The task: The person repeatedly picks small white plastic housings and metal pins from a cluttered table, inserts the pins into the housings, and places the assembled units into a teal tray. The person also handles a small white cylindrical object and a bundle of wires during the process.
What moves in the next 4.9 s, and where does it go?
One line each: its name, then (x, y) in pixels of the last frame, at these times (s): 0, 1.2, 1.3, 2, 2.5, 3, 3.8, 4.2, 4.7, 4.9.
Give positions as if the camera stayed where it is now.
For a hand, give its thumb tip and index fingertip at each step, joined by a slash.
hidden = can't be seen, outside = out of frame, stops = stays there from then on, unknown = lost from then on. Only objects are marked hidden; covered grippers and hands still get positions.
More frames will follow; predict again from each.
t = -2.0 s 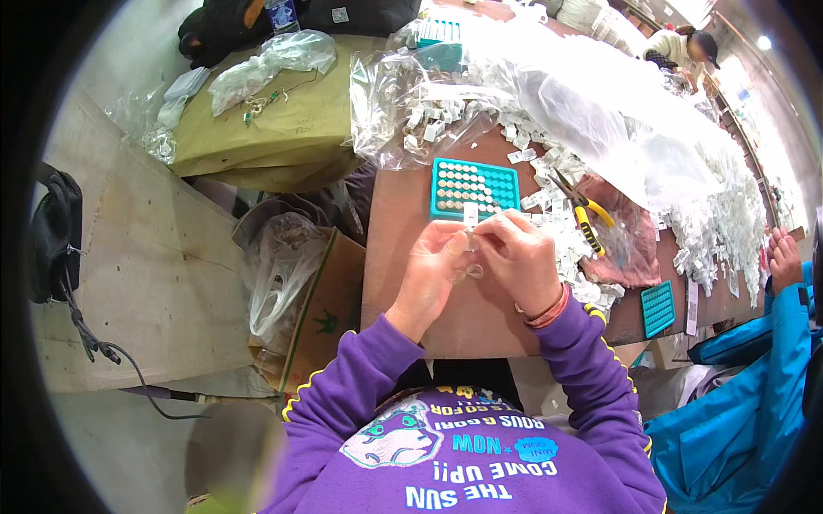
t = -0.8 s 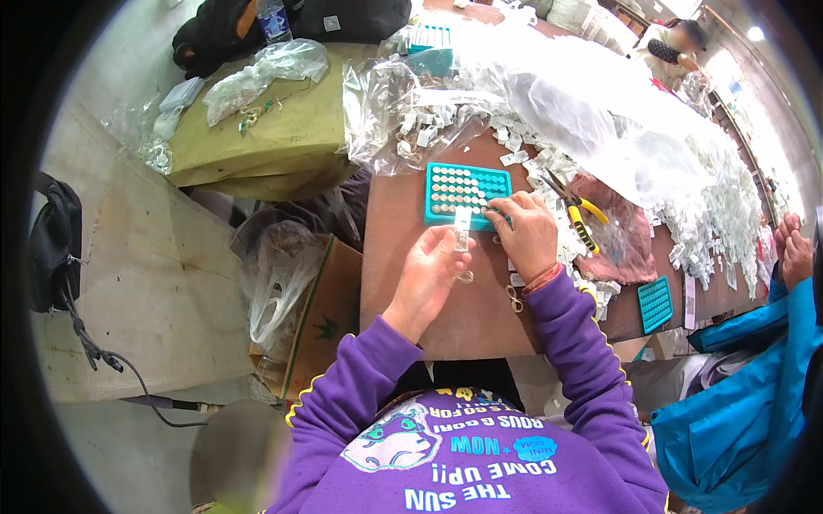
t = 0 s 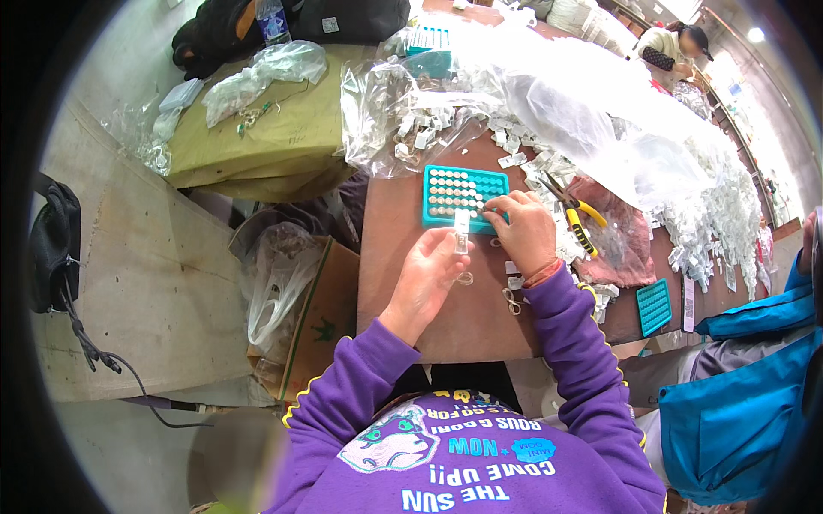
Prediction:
small white plastic housing with wire: (462, 231) (458, 235) (456, 233) (472, 241) (457, 251) (471, 256) (455, 247) (464, 254) (476, 256) (477, 261)
left hand: (449, 235)/(452, 233) (447, 238)/(456, 237) (439, 240)/(447, 238) (456, 248)/(465, 243) (442, 238)/(461, 238) (464, 255)/(470, 247) (442, 243)/(453, 233) (449, 248)/(459, 241) (459, 251)/(469, 243) (463, 252)/(472, 245)
right hand: (489, 215)/(492, 211) (464, 244)/(466, 239) (461, 249)/(464, 244) (481, 251)/(485, 221) (461, 263)/(464, 241) (477, 267)/(477, 245) (504, 271)/(507, 239) (614, 262)/(615, 254) (604, 258)/(605, 256) (523, 266)/(521, 261)

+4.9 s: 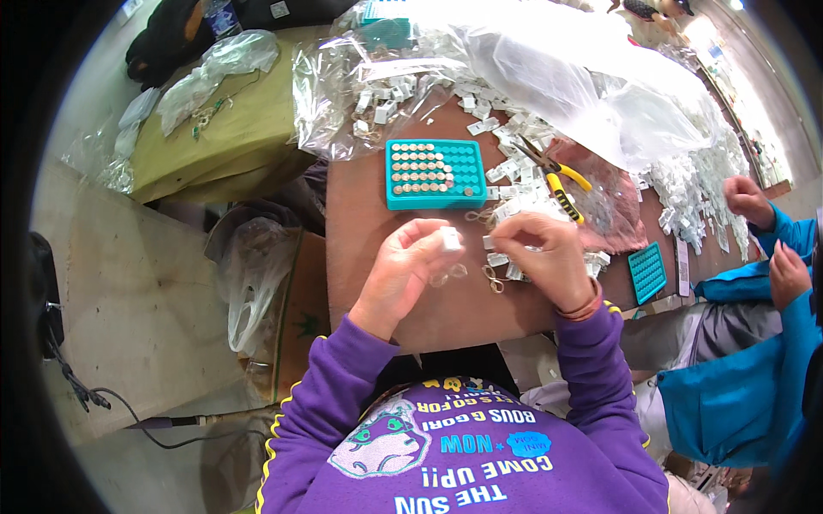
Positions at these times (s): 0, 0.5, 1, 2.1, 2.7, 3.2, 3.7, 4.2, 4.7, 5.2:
small white plastic housing: hidden hidden hidden hidden hidden hidden hidden (401, 266) (409, 266) (414, 249)
small coiled wire bundle: hidden hidden hidden hidden hidden hidden hidden hidden (553, 137) (494, 219)
left hand: (435, 232)/(445, 222) (435, 226)/(453, 221) (449, 235)/(464, 227) (446, 234)/(459, 230) (450, 238)/(453, 231) (478, 129)/(466, 122) (475, 97)/(468, 100) (385, 255)/(378, 259) (398, 254)/(403, 256) (420, 265)/(422, 256)
right hand: (503, 241)/(500, 236) (477, 239)/(458, 213) (473, 255)/(444, 226) (465, 238)/(466, 237) (472, 238)/(473, 227) (487, 228)/(486, 223) (551, 168)/(547, 159) (547, 121)/(545, 109) (560, 110)/(553, 115) (523, 197)/(517, 211)

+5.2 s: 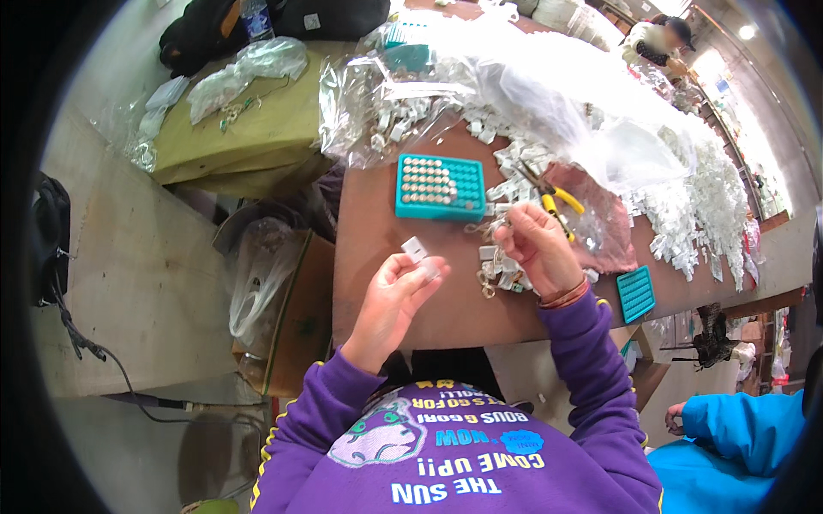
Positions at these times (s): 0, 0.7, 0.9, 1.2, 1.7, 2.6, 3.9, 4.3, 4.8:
small white plastic housing: (417, 252) (442, 254) (445, 257) (455, 268) (432, 252) (436, 255) (425, 225) (433, 225) (445, 229)
small coiled wire bundle: (490, 229) (479, 295) (477, 297) (475, 315) (475, 283) (469, 287) (439, 270) (438, 273) (442, 280)
left hand: (421, 266)/(423, 259) (442, 269)/(435, 263) (447, 275)/(438, 267) (453, 287)/(444, 279) (438, 264)/(428, 261) (430, 264)/(425, 260) (418, 228)/(420, 229) (423, 231)/(428, 228) (433, 240)/(438, 236)
right hand: (518, 210)/(511, 223) (465, 269)/(457, 269) (458, 273)/(454, 272) (458, 283)/(464, 285) (457, 288)/(459, 285) (448, 287)/(446, 286) (459, 198)/(457, 193) (458, 230)/(456, 222) (454, 248)/(452, 242)

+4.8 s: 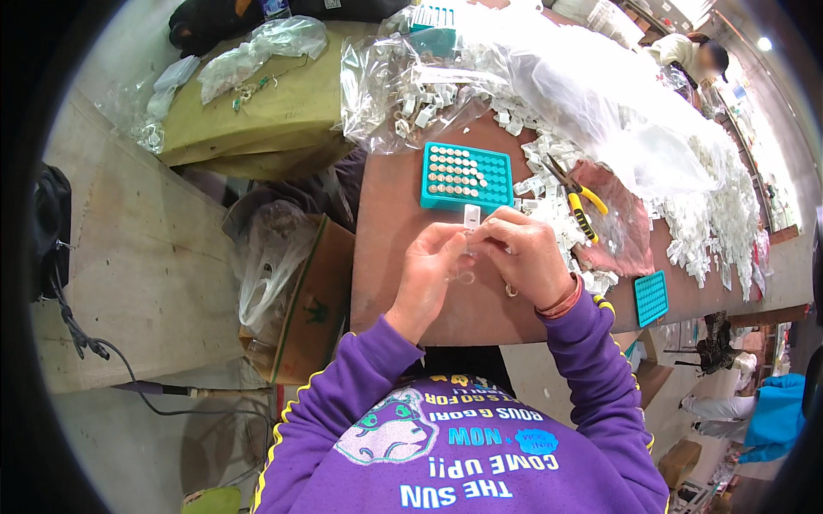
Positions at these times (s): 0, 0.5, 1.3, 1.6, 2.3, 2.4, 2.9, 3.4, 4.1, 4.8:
small white plastic housing: (472, 224) (472, 225) (470, 225) (460, 221) (464, 221) (466, 223) (454, 215) (481, 242) (476, 240) (473, 239)
small coiled wire bundle: (465, 276) (466, 276) (464, 277) (462, 273) (461, 274) (461, 276) (458, 272) (472, 295) (481, 282) (472, 281)
left hand: (459, 234)/(463, 230) (459, 233)/(469, 231) (455, 230)/(466, 231) (450, 225)/(458, 223) (454, 229)/(460, 226) (456, 232)/(462, 229) (442, 226)/(451, 224) (465, 243)/(480, 237) (473, 252)/(494, 247) (459, 234)/(466, 226)
right hand: (481, 244)/(480, 238) (483, 237)/(480, 224) (477, 247)/(471, 232) (502, 194)/(502, 175) (477, 232)/(475, 226) (477, 234)/(475, 228) (469, 260)/(460, 224) (483, 239)/(480, 222) (489, 268)/(488, 245) (604, 243)/(605, 238)

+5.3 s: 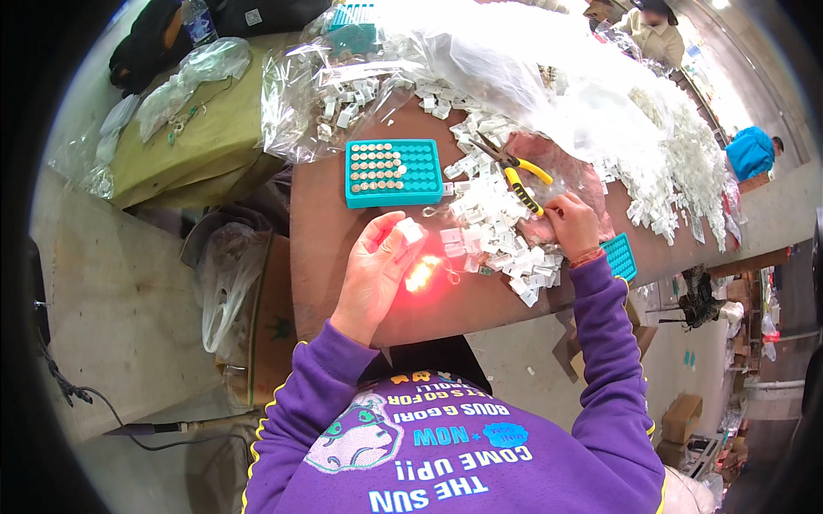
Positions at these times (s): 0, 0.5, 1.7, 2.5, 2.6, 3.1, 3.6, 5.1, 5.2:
small white plastic housing: (410, 231) (406, 233) (402, 233) (404, 234) (405, 233) (406, 234) (406, 233) (390, 233) (388, 234)
small coiled wire bundle: (420, 274) (415, 275) (404, 274) (405, 276) (405, 275) (406, 275) (406, 276) hidden hidden
left hand: (395, 234)/(399, 218) (390, 232)/(393, 222) (386, 227)/(395, 226) (387, 230)/(397, 226) (388, 230)/(398, 226) (388, 228)/(398, 226) (388, 228)/(398, 226) (371, 232)/(382, 224) (371, 232)/(382, 224)
right hand: (549, 209)/(551, 206) (555, 204)/(555, 196) (561, 184)/(567, 185) (555, 168)/(551, 171) (553, 171)/(550, 175) (526, 200)/(531, 200) (530, 197)/(524, 200) (403, 210)/(401, 199) (403, 210)/(401, 199)

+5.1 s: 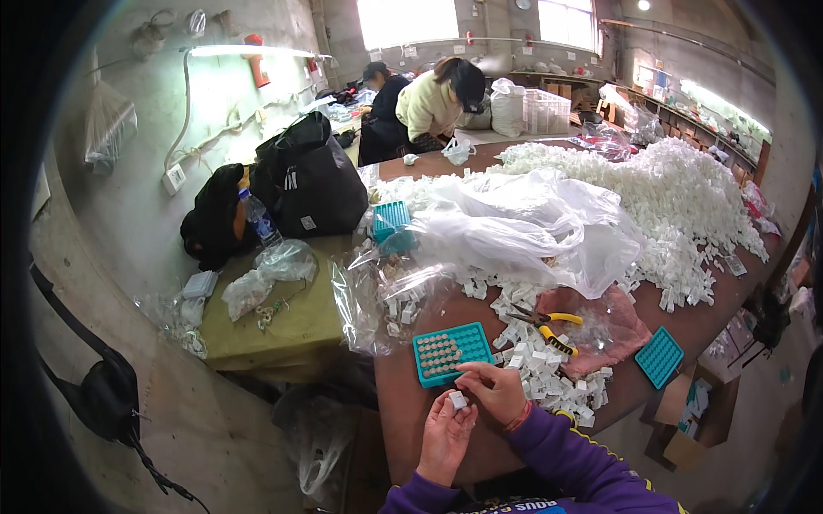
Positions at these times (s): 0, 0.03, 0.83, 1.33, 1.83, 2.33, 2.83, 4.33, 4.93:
small white plastic housing: (458, 400) (457, 400) (461, 398) (468, 397) (474, 399) stops
left hand: (443, 401)/(451, 394) (443, 401)/(451, 393) (449, 399)/(458, 388) (453, 396)/(466, 386) (461, 397)/(473, 388) stops
right hand: (465, 381)/(461, 373) (465, 381)/(462, 373) (477, 389)/(476, 387) (482, 389)/(481, 387) (484, 392)/(483, 387) (480, 393)/(480, 390) (481, 394)/(480, 392) (494, 379)/(496, 379) (491, 382)/(491, 383)

